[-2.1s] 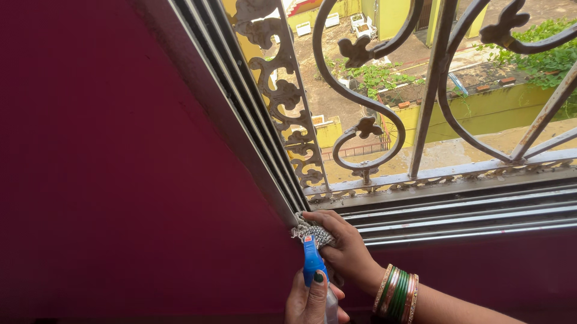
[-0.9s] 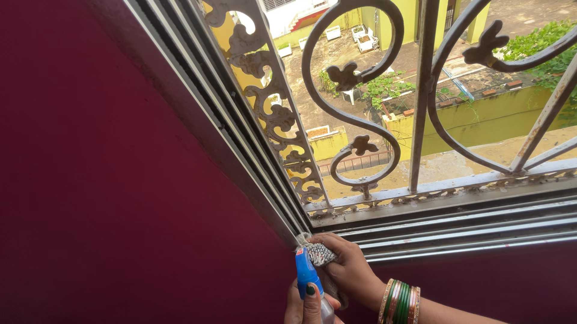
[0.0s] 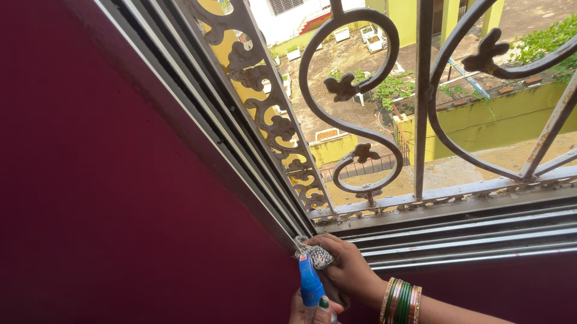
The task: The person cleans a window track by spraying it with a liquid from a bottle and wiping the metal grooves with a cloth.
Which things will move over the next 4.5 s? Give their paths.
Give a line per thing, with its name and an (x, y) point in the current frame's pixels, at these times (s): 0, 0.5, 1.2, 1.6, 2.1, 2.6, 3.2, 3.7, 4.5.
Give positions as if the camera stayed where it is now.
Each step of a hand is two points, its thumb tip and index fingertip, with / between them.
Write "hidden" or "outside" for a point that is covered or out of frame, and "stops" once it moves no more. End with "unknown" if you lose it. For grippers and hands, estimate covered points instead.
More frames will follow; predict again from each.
clear spray bottle with blue nozzle: (313, 293) (316, 291) (301, 285) (291, 278) (293, 274) (291, 264) (285, 250) (281, 243) (286, 265)
black and white woven cloth: (317, 256) (314, 246) (315, 260) (306, 242) (308, 234) (314, 233) (314, 225) (309, 222) (308, 202)
left hand: (323, 296)/(312, 280) (323, 291)/(311, 279) (295, 281)/(301, 265) (283, 260)/(288, 250) (279, 260)/(296, 242) (276, 251)/(301, 238) (272, 237)/(302, 230) (268, 232)/(300, 229) (270, 249)/(298, 235)
right hand: (325, 267)/(305, 245) (320, 257)/(302, 236) (316, 271)/(302, 249) (309, 256)/(295, 233) (300, 251)/(293, 225) (306, 248)/(296, 220) (313, 241)/(299, 214) (303, 236)/(292, 207) (302, 216)/(297, 189)

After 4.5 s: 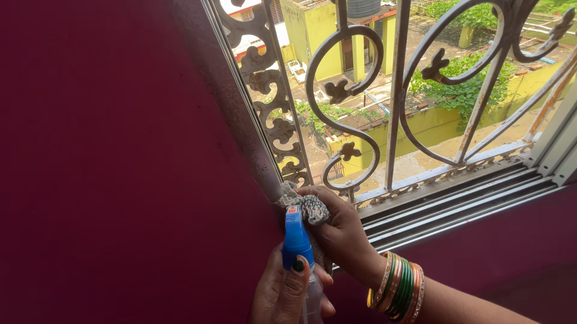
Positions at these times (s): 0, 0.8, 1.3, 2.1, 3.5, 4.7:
clear spray bottle with blue nozzle: (304, 264) (292, 238) (287, 234) (277, 230) (238, 211) (212, 206)
black and white woven cloth: (308, 206) (306, 219) (304, 220) (290, 198) (262, 160) (250, 161)
left hand: (294, 248)/(304, 238) (279, 223)/(289, 215) (273, 225)/(279, 211) (263, 224)/(269, 202) (220, 199)/(232, 180) (190, 185)/(208, 178)
right hand: (305, 220)/(297, 196) (295, 231)/(283, 204) (289, 230)/(282, 207) (279, 212)/(267, 184) (254, 181)/(249, 132) (242, 175)/(233, 119)

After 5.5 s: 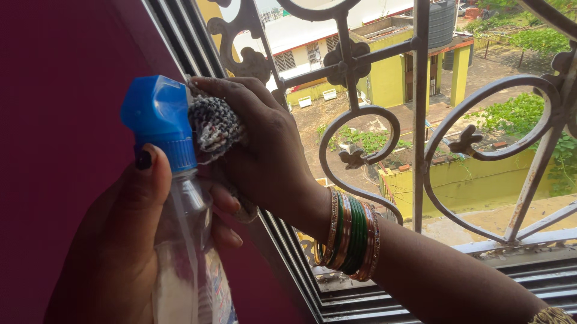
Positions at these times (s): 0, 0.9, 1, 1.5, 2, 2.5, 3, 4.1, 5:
clear spray bottle with blue nozzle: (180, 198) (159, 173) (151, 163) (187, 210) (215, 209) (243, 241) (227, 267) (234, 290) (275, 307)
black and white woven cloth: (215, 124) (194, 97) (184, 75) (240, 187) (215, 101) (221, 142) (257, 200) (288, 244) (284, 241)
left hand: (140, 155)/(206, 171) (118, 121)/(195, 124) (107, 104)/(191, 111) (151, 185)/(194, 176) (186, 190)/(216, 181) (217, 223)/(264, 202) (205, 265)/(247, 232) (220, 294)/(242, 257) (289, 310)/(276, 274)
right hand: (203, 154)/(205, 92) (190, 117)/(185, 56) (186, 103)/(181, 42) (244, 194)/(227, 145) (223, 116)/(199, 57) (229, 180)/(214, 128) (243, 211)/(236, 178) (278, 245)/(273, 221) (278, 287)/(269, 265)

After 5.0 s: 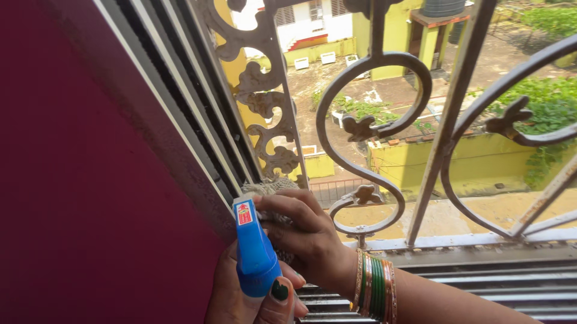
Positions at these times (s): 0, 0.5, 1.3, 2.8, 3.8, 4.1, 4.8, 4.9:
clear spray bottle with blue nozzle: (259, 268) (275, 297) (259, 294) (285, 302) (295, 308) (294, 313) (289, 317) (287, 308)
black and white woven cloth: (273, 198) (293, 240) (277, 239) (297, 261) (298, 284) (306, 279) (304, 272) (299, 278)
left hand: (275, 274)/(261, 233) (295, 291)/(267, 264) (282, 284)/(256, 259) (297, 290)/(274, 280) (308, 292)/(287, 284) (306, 297)/(287, 288) (301, 304)/(284, 296) (301, 299)/(288, 293)
right hand: (263, 248)/(255, 224) (287, 255)/(282, 230) (277, 256)/(264, 239) (298, 271)/(281, 242) (314, 285)/(282, 262) (311, 286)/(288, 262) (316, 276)/(286, 258) (315, 281)/(281, 255)

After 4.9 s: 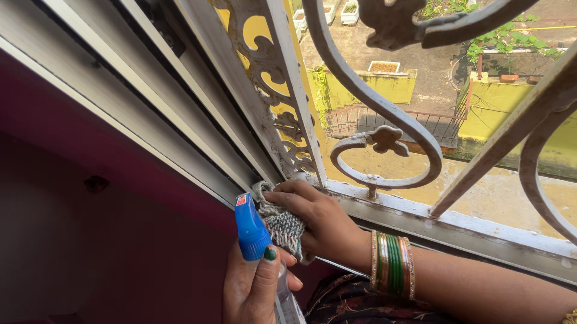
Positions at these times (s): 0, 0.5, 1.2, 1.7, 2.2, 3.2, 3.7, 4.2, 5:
clear spray bottle with blue nozzle: (260, 251) (253, 259) (254, 268) (257, 264) (253, 264) (260, 254) (271, 255) (271, 261) (270, 257)
black and white woven cloth: (283, 225) (297, 230) (285, 251) (261, 201) (293, 238) (280, 224) (280, 213) (262, 195) (277, 218)
left hand: (272, 250)/(270, 234) (265, 251)/(258, 231) (267, 263)/(257, 238) (269, 261)/(261, 236) (263, 251)/(259, 236) (270, 248)/(273, 235) (277, 248)/(280, 237) (278, 253)/(279, 242) (280, 249)/(281, 237)
right hand: (302, 232)/(270, 196) (313, 232)/(282, 209) (300, 255)/(277, 233) (275, 239)/(255, 215) (314, 239)/(292, 225) (292, 230)/(271, 202) (288, 235)/(276, 217) (280, 219)/(258, 187) (286, 221)/(265, 201)

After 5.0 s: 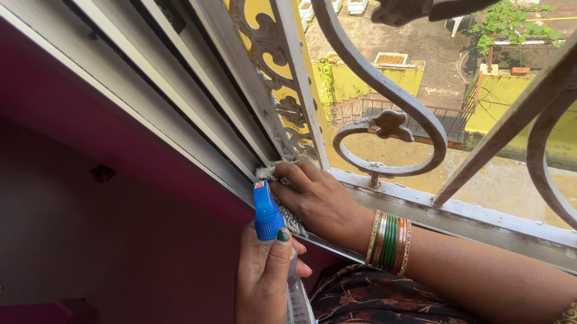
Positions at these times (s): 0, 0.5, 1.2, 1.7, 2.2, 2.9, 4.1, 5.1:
clear spray bottle with blue nozzle: (275, 239) (271, 239) (277, 242) (274, 242) (274, 239) (271, 241) (273, 240) (241, 201)
black and white woven cloth: (281, 202) (304, 214) (294, 211) (289, 216) (286, 198) (292, 222) (285, 195) (252, 149)
left hand: (284, 232)/(285, 221) (278, 228)/(281, 219) (284, 231)/(286, 222) (280, 233)/(283, 223) (281, 231)/(282, 221) (282, 236)/(279, 220) (283, 235)/(278, 222) (245, 198)/(244, 172)
right hand: (290, 206)/(270, 186) (324, 210)/(304, 198) (314, 217)/(289, 185) (305, 217)/(282, 181) (304, 198)/(278, 164) (306, 224)/(278, 196) (300, 185)/(266, 160) (262, 148)/(222, 114)

